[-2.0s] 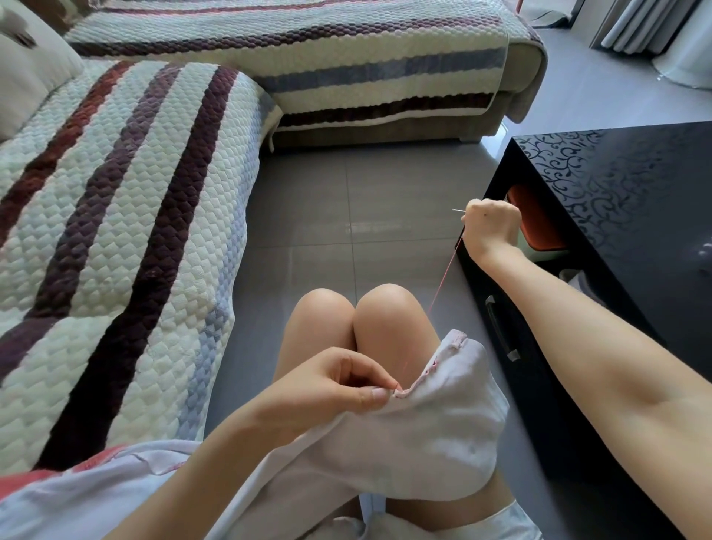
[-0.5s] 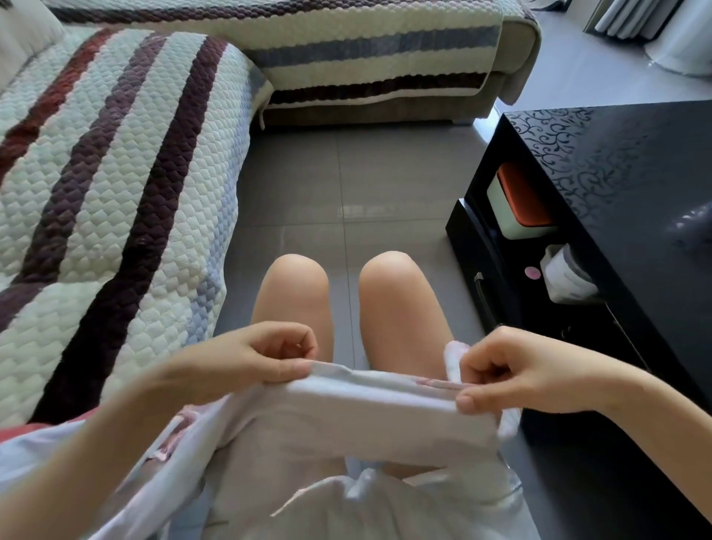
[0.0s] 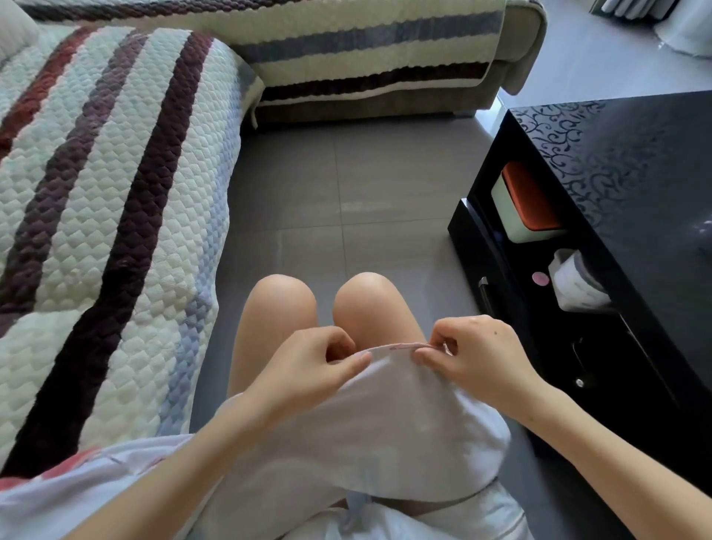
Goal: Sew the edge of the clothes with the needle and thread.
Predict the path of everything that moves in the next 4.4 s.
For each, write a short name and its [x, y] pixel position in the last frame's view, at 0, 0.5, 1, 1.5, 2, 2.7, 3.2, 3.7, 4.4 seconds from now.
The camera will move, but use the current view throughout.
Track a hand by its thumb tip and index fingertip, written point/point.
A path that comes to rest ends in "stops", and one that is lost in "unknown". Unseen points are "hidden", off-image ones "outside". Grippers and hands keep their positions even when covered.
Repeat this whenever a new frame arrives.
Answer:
white garment with pink trim: [356, 434] [353, 428] [352, 437] [353, 437] [352, 437] [352, 445] [347, 446] stops
sewing needle with red thread: hidden [450, 348] [398, 354] [397, 357] [395, 357] [389, 362] [388, 369] [387, 368] [382, 366]
left hand: [370, 351]/[356, 360] [377, 346]/[374, 364] [377, 350]/[383, 359] [379, 349]/[387, 360] [382, 349]/[389, 359] [381, 361]/[386, 368] [378, 366]/[387, 378] [384, 366]/[395, 381] [393, 364]/[397, 379]
right hand: [410, 346]/[440, 354] [410, 336]/[416, 330] [413, 367]/[405, 374] [412, 367]/[404, 377] [411, 363]/[403, 374] [406, 366]/[389, 366] [402, 379]/[390, 379] [400, 377]/[388, 383] [392, 368]/[393, 367]

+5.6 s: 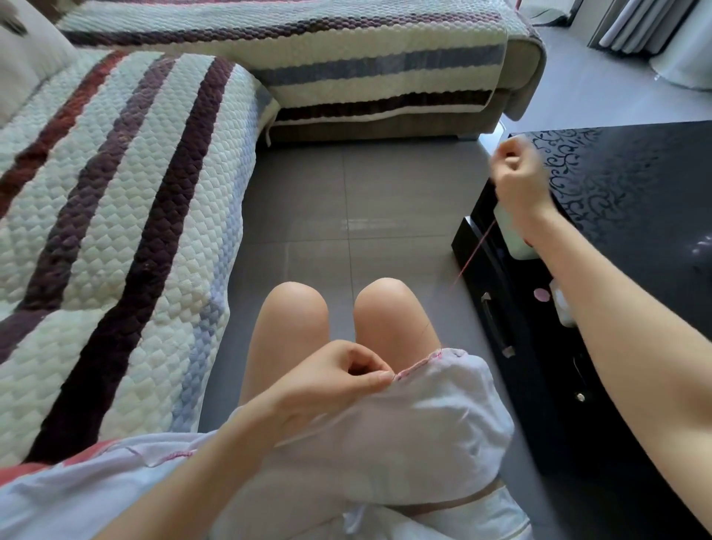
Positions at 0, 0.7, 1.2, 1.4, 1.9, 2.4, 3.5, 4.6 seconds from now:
sewing needle with red thread: [496, 161] [384, 328] [381, 334] [394, 263] [465, 186] [394, 347] [399, 367] [392, 366]
left hand: [396, 374]/[397, 392] [395, 368]/[394, 384] [394, 369]/[394, 383] [394, 374]/[398, 388] [395, 385]/[398, 399] [381, 362]/[382, 375] [376, 360]/[382, 374] [385, 367]/[384, 377]
right hand: [495, 163]/[489, 161] [387, 340]/[412, 343] [388, 350]/[401, 351] [393, 275]/[400, 279] [482, 199]/[487, 195] [386, 358]/[398, 358] [411, 367]/[411, 376] [409, 364]/[401, 377]

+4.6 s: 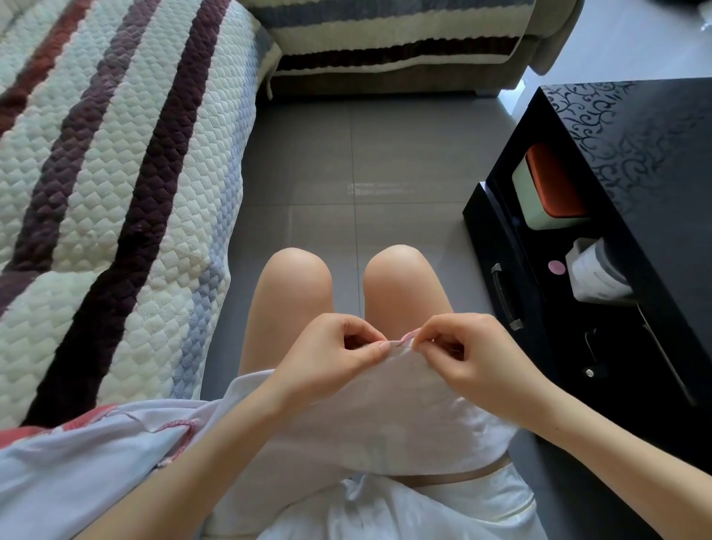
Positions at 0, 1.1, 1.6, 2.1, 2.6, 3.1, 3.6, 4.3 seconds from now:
sewing needle with red thread: [400, 342] [401, 342] [390, 344] [415, 265] [441, 200] [394, 306] [485, 172] [412, 349]
left hand: [393, 342]/[391, 353] [404, 343]/[411, 354] [416, 350]/[413, 361] [405, 349]/[406, 365] [395, 351]/[406, 357] [397, 351]/[407, 359] [403, 362]/[411, 368] [383, 350]/[385, 362]
right hand: [419, 340]/[410, 354] [410, 343]/[412, 354] [396, 334]/[391, 348] [406, 265]/[418, 273] [438, 202]/[441, 206] [395, 318]/[421, 318] [495, 177]/[503, 182] [401, 352]/[427, 359]

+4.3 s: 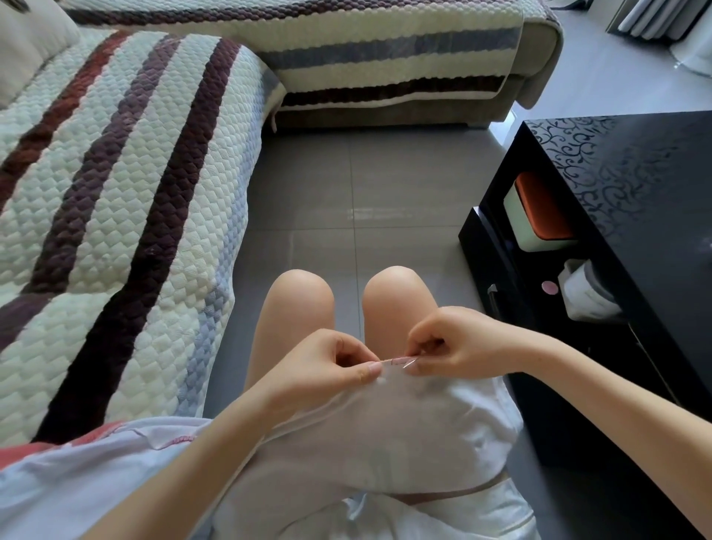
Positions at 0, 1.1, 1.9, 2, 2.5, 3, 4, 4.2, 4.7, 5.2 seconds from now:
sewing needle with red thread: [409, 363] [401, 333] [398, 345] [400, 353] [401, 357] [397, 360] [396, 357] [391, 358] [390, 355] [449, 247]
left hand: [382, 364]/[384, 375] [399, 365]/[401, 368] [381, 355]/[385, 367] [381, 355]/[387, 366] [381, 356]/[387, 365] [387, 358]/[392, 370] [397, 359]/[403, 369] [400, 361]/[400, 370] [397, 361]/[403, 367] [397, 365]/[382, 380]
right hand: [399, 365]/[423, 372] [392, 337]/[403, 345] [416, 351]/[417, 360] [417, 357]/[419, 370] [418, 360]/[421, 370] [410, 360]/[406, 365] [403, 371]/[406, 368] [424, 365]/[423, 370] [397, 348]/[406, 351] [383, 349]/[367, 360]

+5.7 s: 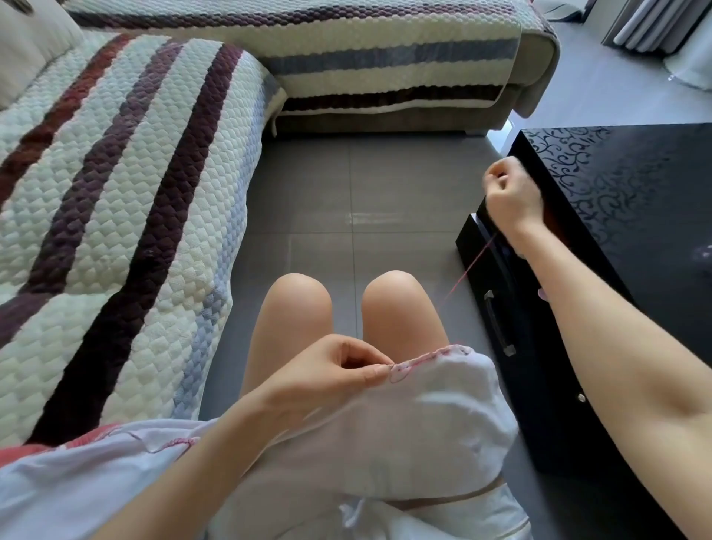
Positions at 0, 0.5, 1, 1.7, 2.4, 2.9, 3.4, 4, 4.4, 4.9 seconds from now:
sewing needle with red thread: [489, 176] [388, 339] [435, 194] [394, 339] [398, 367] [394, 364] [393, 364] [389, 366] stops
left hand: [399, 370]/[401, 377] [394, 365]/[400, 374] [396, 377]/[402, 385] [380, 369]/[380, 378] [382, 362]/[379, 376] [378, 361]/[383, 371] [377, 363]/[386, 370] [392, 364]/[389, 374] [382, 364]/[386, 375] [386, 362]/[392, 375]
right hand: [485, 180]/[480, 181] [386, 356]/[414, 354] [443, 201]/[446, 203] [385, 357]/[413, 359] [417, 367]/[414, 377] [408, 367]/[402, 373] [409, 366]/[403, 372] [407, 366]/[397, 373] [411, 367]/[388, 374] [408, 365]/[386, 365]

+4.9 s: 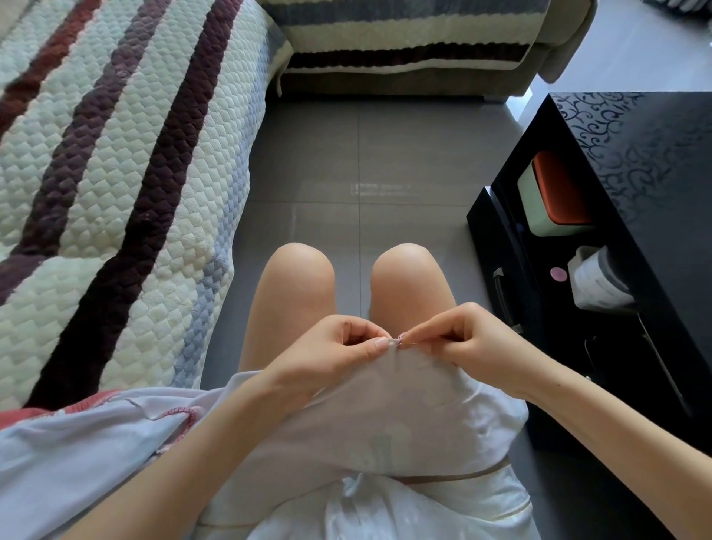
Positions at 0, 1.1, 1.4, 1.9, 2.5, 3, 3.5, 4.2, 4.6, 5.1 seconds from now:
sewing needle with red thread: [395, 341] [391, 345] [398, 321] [413, 269] [402, 206] [393, 255] [461, 154] hidden hidden hidden
left hand: [394, 341]/[399, 354] [406, 342]/[409, 355] [413, 361]/[401, 368] [406, 349]/[383, 370] [387, 342]/[397, 349] [391, 344]/[398, 353] [396, 353]/[402, 364] [379, 358]/[374, 365] [371, 346]/[372, 349] [382, 346]/[377, 348]
right hand: [417, 344]/[394, 344] [395, 332]/[399, 333] [403, 343]/[375, 348] [394, 279]/[401, 292] [398, 210]/[403, 213] [400, 263]/[400, 272] [477, 162]/[480, 167] [414, 338]/[438, 342] [429, 344]/[441, 352] [437, 337]/[436, 346]

